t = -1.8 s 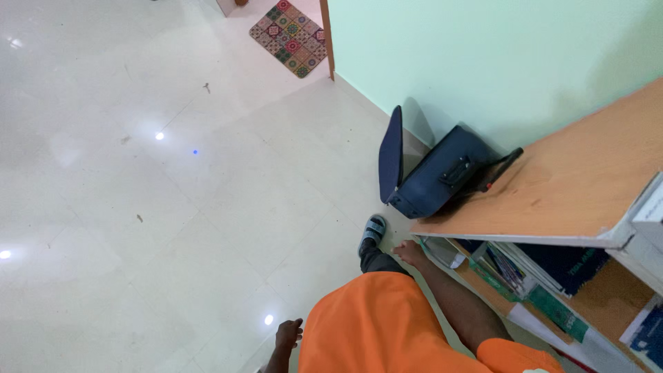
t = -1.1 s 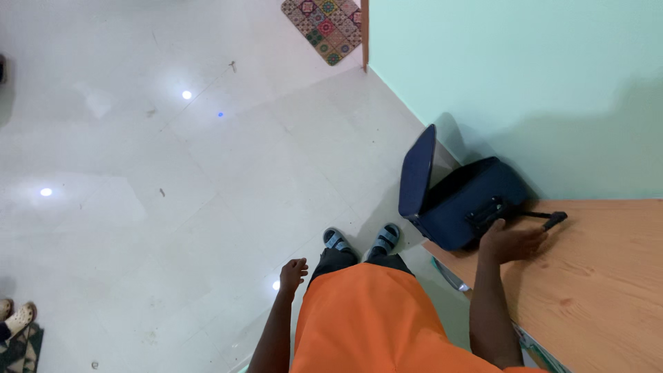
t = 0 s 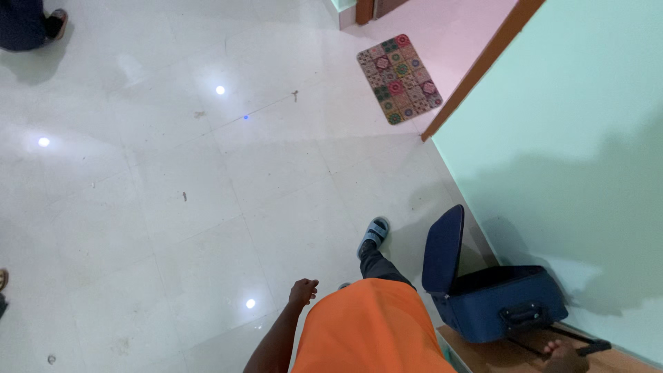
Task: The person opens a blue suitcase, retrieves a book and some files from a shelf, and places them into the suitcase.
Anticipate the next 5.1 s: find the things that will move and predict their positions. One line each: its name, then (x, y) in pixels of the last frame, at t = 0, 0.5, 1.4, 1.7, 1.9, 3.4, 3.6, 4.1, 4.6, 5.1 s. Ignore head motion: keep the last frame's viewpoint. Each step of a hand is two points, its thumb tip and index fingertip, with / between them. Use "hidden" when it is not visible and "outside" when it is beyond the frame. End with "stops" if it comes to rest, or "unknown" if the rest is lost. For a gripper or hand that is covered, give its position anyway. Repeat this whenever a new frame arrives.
blue suitcase: (495, 300) (467, 253) (403, 136) (401, 144) (401, 158) (372, 227) (360, 246) (315, 295) (289, 344) outside
left hand: (320, 277)/(319, 284) (330, 224)/(327, 230) (289, 206)/(291, 213) (278, 185)/(279, 193) (277, 192)/(277, 200) (260, 223)/(255, 227) (257, 211)/(255, 214) (236, 224)/(232, 222) (277, 264)/(274, 259) (263, 326)/(264, 317)
right hand: (563, 334)/(556, 342) (517, 216)/(509, 224) (457, 156)/(447, 162) (437, 188)/(425, 189) (426, 209)/(413, 209) (356, 302)/(348, 299) (337, 323)/(330, 320) outside/(243, 372) outside outside

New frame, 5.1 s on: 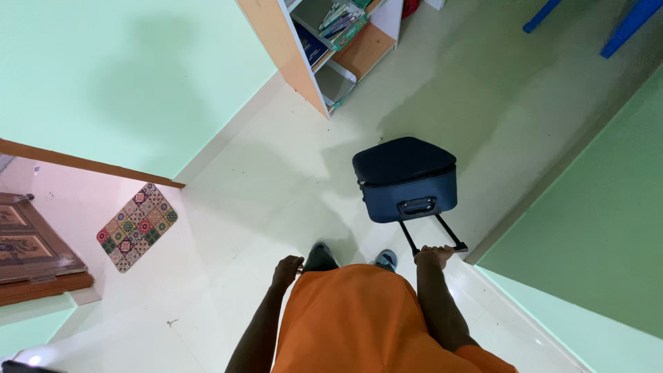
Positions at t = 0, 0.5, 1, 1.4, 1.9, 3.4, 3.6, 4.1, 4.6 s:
blue suitcase: (406, 180) (409, 138) (410, 97) (416, 96) (439, 69) (495, 88) (503, 85) (523, 87) (536, 80)
left hand: (305, 254)/(304, 258) (299, 213)/(296, 220) (372, 123)/(372, 138) (380, 130)/(381, 138) (423, 100)/(422, 104) (442, 114)/(434, 113) (450, 114)/(444, 111) (482, 113)/(474, 110) (519, 94)/(522, 85)
right hand: (442, 244)/(438, 247) (406, 190)/(397, 189) (395, 145)/(382, 144) (394, 150)/(380, 150) (448, 107)/(445, 104) (452, 137)/(446, 134) (463, 136)/(456, 135) (488, 143)/(478, 143) (500, 136)/(490, 137)

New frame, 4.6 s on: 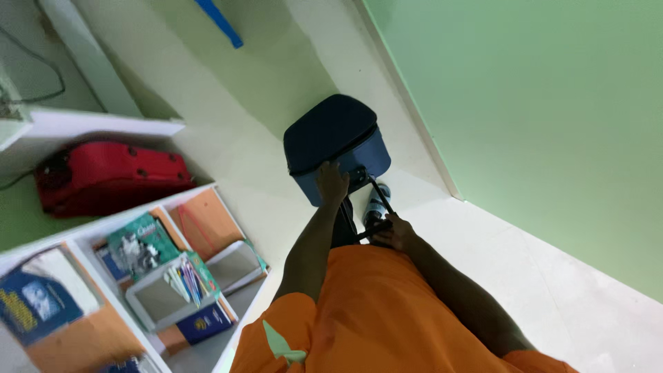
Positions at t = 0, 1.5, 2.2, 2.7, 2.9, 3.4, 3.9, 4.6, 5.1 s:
blue suitcase: (337, 148) (331, 147) (335, 149) (337, 152) (336, 153) (342, 161) (342, 162) (346, 176) (353, 187)
left hand: (346, 173)/(337, 162) (280, 133)/(250, 122) (290, 184)/(288, 193) (294, 179)/(288, 192) (294, 183)/(279, 191) (320, 217)/(317, 219) (316, 259)/(318, 261) (362, 301)/(353, 287) (336, 323)/(334, 323)
right hand: (385, 212)/(381, 217) (353, 215)/(359, 215) (352, 219)/(360, 216) (351, 228)/(359, 223) (354, 232)/(361, 226) (370, 257)/(376, 249) (372, 264)/(378, 256) (364, 288)/(372, 276) (393, 294)/(392, 289)

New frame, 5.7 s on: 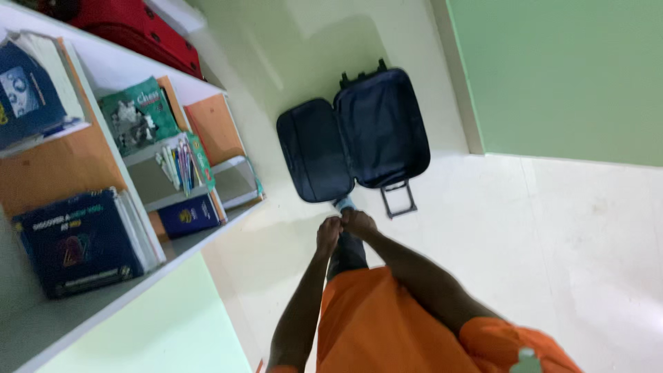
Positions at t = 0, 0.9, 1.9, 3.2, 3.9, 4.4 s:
left hand: (339, 216)/(341, 219) (400, 242)/(393, 241) (333, 242)/(334, 250) (264, 190)/(266, 195) (252, 157)/(256, 159) (300, 87)/(300, 93)
right hand: (338, 225)/(347, 220) (421, 242)/(423, 243) (382, 236)/(383, 236) (302, 164)/(303, 165) (317, 128)/(317, 128) (372, 83)/(366, 86)

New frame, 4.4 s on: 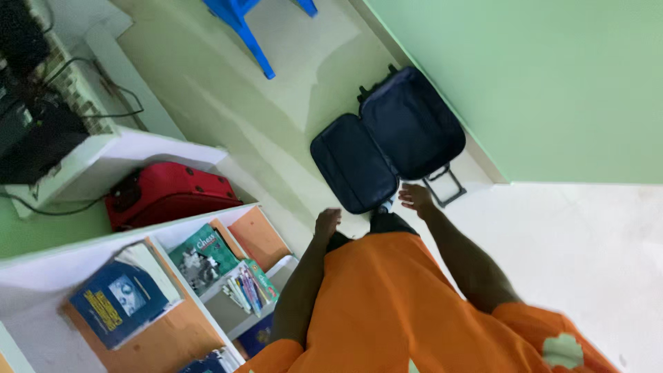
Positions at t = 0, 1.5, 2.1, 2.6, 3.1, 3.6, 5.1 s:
blue suitcase: (392, 138) (392, 138) (392, 138) (383, 153) (367, 134) (366, 145) (380, 147)
left hand: (344, 203)/(343, 205) (347, 188)/(344, 194) (375, 206)/(378, 223) (365, 205)/(372, 211) (357, 198)/(353, 203) (350, 205)/(346, 206) (340, 213)/(339, 214)
right hand: (402, 180)/(397, 183) (393, 215)/(390, 219) (391, 181)/(402, 173) (392, 180)/(398, 175) (386, 193)/(390, 179) (398, 195)/(406, 190) (400, 205)/(406, 205)

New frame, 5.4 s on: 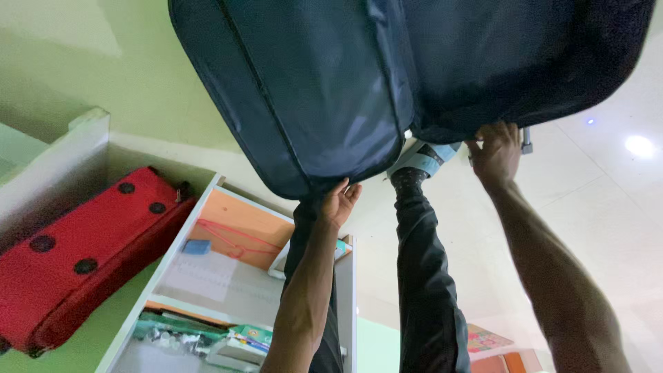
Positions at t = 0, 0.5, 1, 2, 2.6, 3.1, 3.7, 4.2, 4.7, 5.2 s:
blue suitcase: (404, 73) (384, 20) outside stops
left hand: (345, 181)/(346, 182) (311, 127)/(316, 128) (333, 134)/(331, 131) outside outside unknown
right hand: (467, 137)/(480, 139) (443, 73)/(457, 71) (412, 97)/(425, 57) outside/(477, 368) outside outside outside outside outside outside

